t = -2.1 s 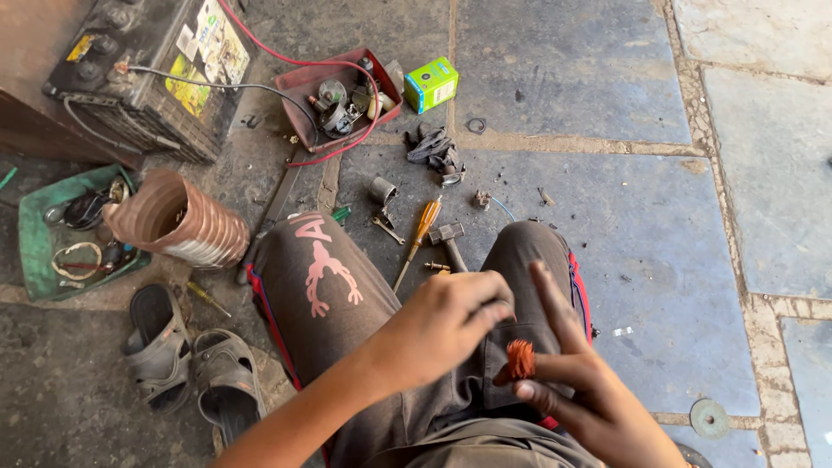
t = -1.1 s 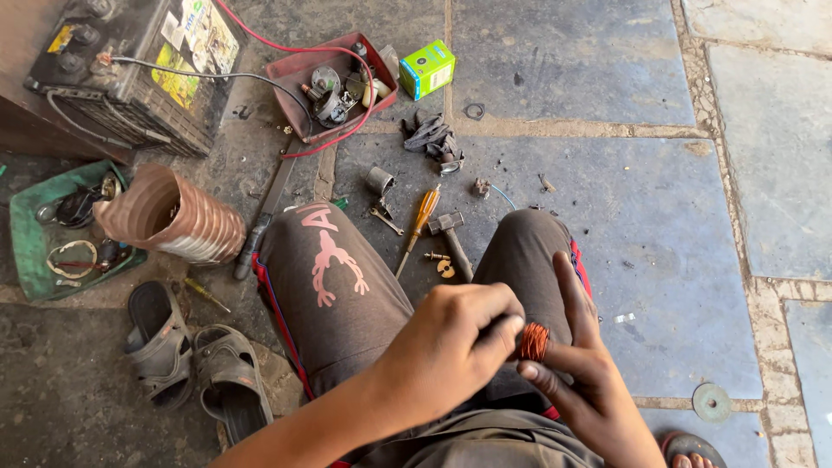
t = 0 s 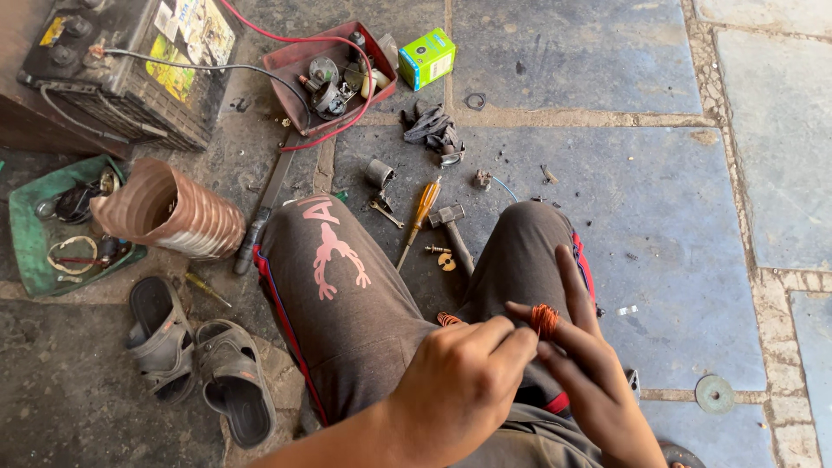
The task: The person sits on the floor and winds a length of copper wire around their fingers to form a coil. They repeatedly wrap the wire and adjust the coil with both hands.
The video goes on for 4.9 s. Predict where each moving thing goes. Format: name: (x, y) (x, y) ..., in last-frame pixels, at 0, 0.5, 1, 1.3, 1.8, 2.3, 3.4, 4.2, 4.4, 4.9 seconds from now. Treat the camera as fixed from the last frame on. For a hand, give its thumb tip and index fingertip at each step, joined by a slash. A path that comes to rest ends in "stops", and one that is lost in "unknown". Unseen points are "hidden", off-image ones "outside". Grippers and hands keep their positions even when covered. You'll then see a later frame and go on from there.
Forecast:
copper wire coil: (543, 320) (543, 341) (530, 386) (517, 371) (543, 324) (565, 285) hidden (570, 301) (560, 316) (552, 312)
left hand: (522, 362)/(523, 346) (528, 363)/(534, 358) (507, 349)/(497, 363) (508, 341)/(494, 336) (548, 325)/(536, 323) (545, 345)/(553, 327) (578, 310)/(555, 317) (559, 328)/(565, 301) (550, 342)/(549, 320) (542, 327)/(542, 317)
right hand: (535, 347)/(518, 312) (548, 365)/(509, 349) (538, 419)/(503, 409) (511, 402)/(501, 373) (548, 320)/(549, 282) (586, 282)/(549, 246) (563, 277)/(560, 244) (553, 311)/(559, 290) (559, 329)/(552, 299) (541, 331)/(544, 319)

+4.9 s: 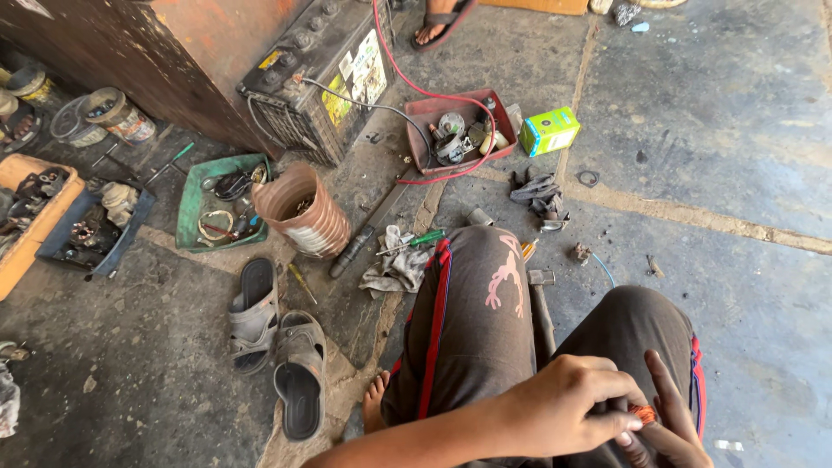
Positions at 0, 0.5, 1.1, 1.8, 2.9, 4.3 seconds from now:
copper wire coil: (642, 415) (644, 404) (624, 415) (650, 417) outside outside
left hand: (631, 426)/(633, 415) (636, 416)/(623, 393) (631, 393)/(632, 387) (628, 427)/(646, 414) (620, 429)/(596, 425) outside
right hand: (621, 433)/(625, 421) (617, 417)/(622, 395) (608, 430)/(605, 408) (635, 444)/(628, 389) outside outside

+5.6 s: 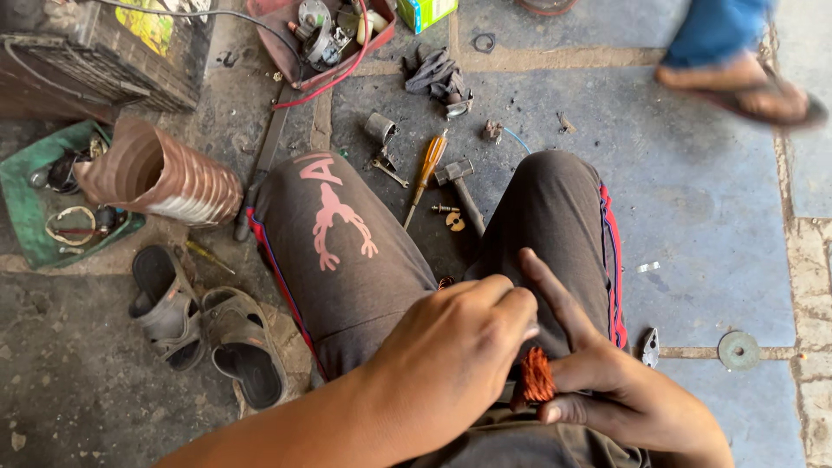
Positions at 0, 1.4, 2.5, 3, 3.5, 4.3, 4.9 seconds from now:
copper wire coil: (537, 376) (562, 280) (586, 345) (575, 348) (562, 348) (573, 348) (561, 330)
left hand: (524, 332)/(513, 324) (522, 330)/(524, 312) (569, 301)/(553, 287) (551, 286)/(539, 279) (545, 281)/(530, 275) (548, 284)/(532, 278) (562, 303)/(554, 298)
right hand: (541, 419)/(551, 411) (565, 306)/(515, 263) (585, 390)/(573, 376) (573, 391)/(552, 376) (563, 390)/(540, 373) (573, 392)/(541, 373) (551, 365)/(525, 340)

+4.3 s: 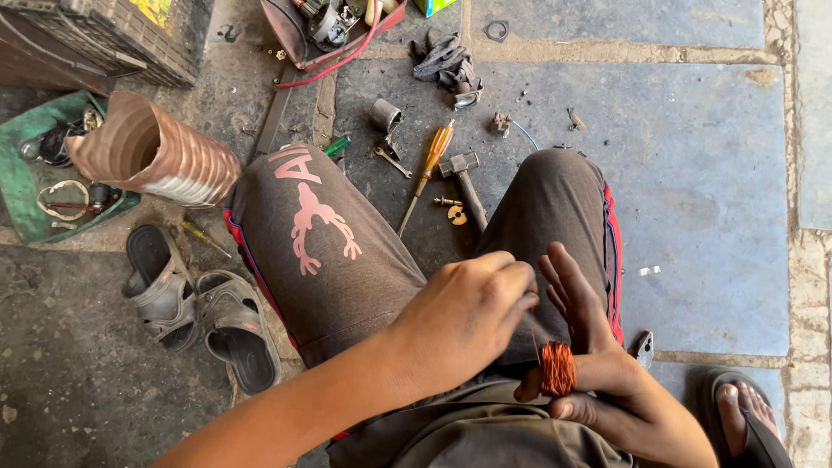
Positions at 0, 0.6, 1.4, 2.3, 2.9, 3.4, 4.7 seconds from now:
copper wire coil: (556, 369) (545, 350) (517, 206) (516, 185) (495, 220) (495, 219) (558, 191)
left hand: (535, 299)/(520, 292) (547, 325)/(539, 318) (512, 184)/(507, 190) (496, 178)/(491, 183) (500, 188)/(491, 192) (494, 184)/(486, 190) (515, 221)/(521, 232)
right hand: (553, 416)/(522, 392) (532, 385)/(508, 355) (502, 237)/(494, 211) (497, 209)/(495, 198) (480, 250)/(475, 235) (481, 250)/(474, 231) (550, 208)/(521, 200)

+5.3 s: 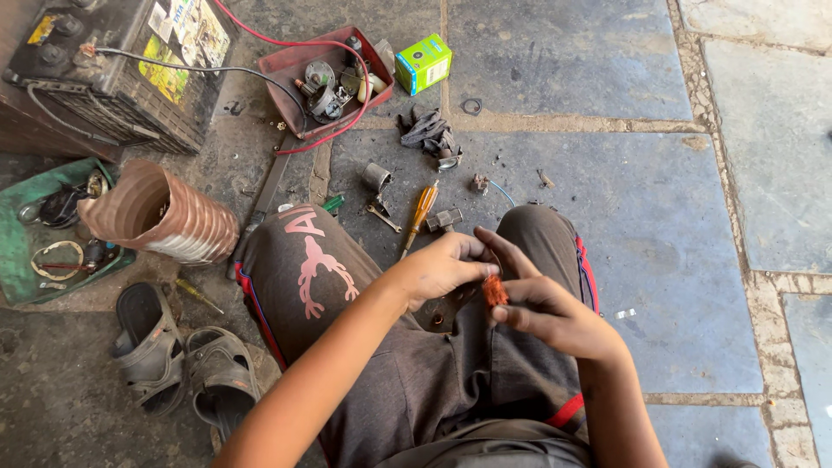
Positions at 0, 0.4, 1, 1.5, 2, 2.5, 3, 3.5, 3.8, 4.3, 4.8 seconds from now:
copper wire coil: (495, 290) (489, 287) (499, 262) (477, 279) (461, 281) (465, 280) (526, 253) (510, 267) (499, 274) (484, 288) (481, 288)
left hand: (496, 267)/(501, 269) (495, 258)/(492, 253) (477, 235)/(484, 224) (478, 252)/(475, 246) (476, 251)/(474, 242) (468, 242)/(466, 231) (505, 266)/(501, 277) (505, 246)/(496, 246) (500, 247)/(487, 250) (501, 254)/(494, 257) (494, 250)/(477, 256)
right hand: (501, 318)/(487, 315) (486, 313)/(485, 299) (486, 288)/(483, 273) (473, 306)/(466, 289) (458, 307)/(451, 295) (460, 306)/(453, 294) (531, 271)/(504, 260) (520, 277)/(496, 293) (497, 286)/(481, 296) (485, 309)/(468, 311) (479, 313)/(466, 304)

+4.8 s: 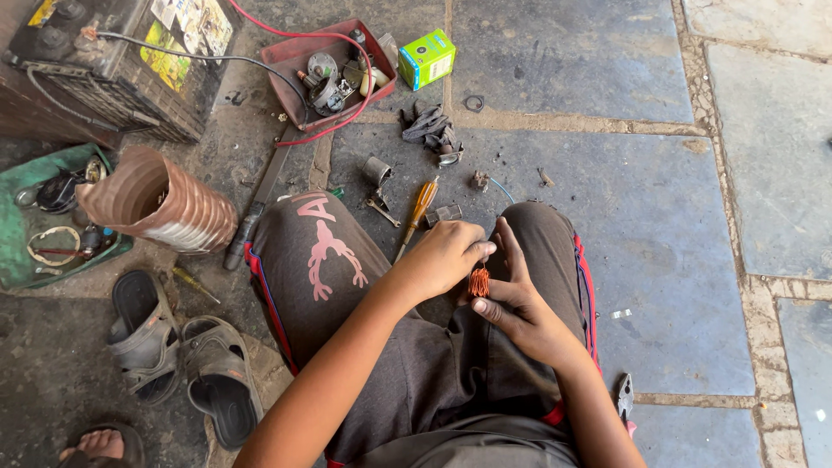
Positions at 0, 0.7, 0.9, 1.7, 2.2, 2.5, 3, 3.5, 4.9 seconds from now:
copper wire coil: (478, 282) (481, 282) (481, 283) (505, 262) (522, 248) (535, 246) (550, 266) (508, 333) (531, 291)
left hand: (492, 245)/(475, 250) (487, 254)/(472, 255) (486, 257)/(469, 257) (500, 261)/(493, 258) (508, 242)/(502, 240) (516, 251)/(512, 247) (517, 276)/(523, 287) (509, 320)/(503, 324) (492, 280)/(495, 270)
right hand: (476, 306)/(463, 298) (476, 305)/(467, 298) (478, 305)/(469, 296) (483, 288)/(481, 278) (516, 269)/(505, 238) (533, 265)/(511, 235) (559, 283)/(528, 289) (504, 362)/(503, 349) (528, 304)/(511, 313)

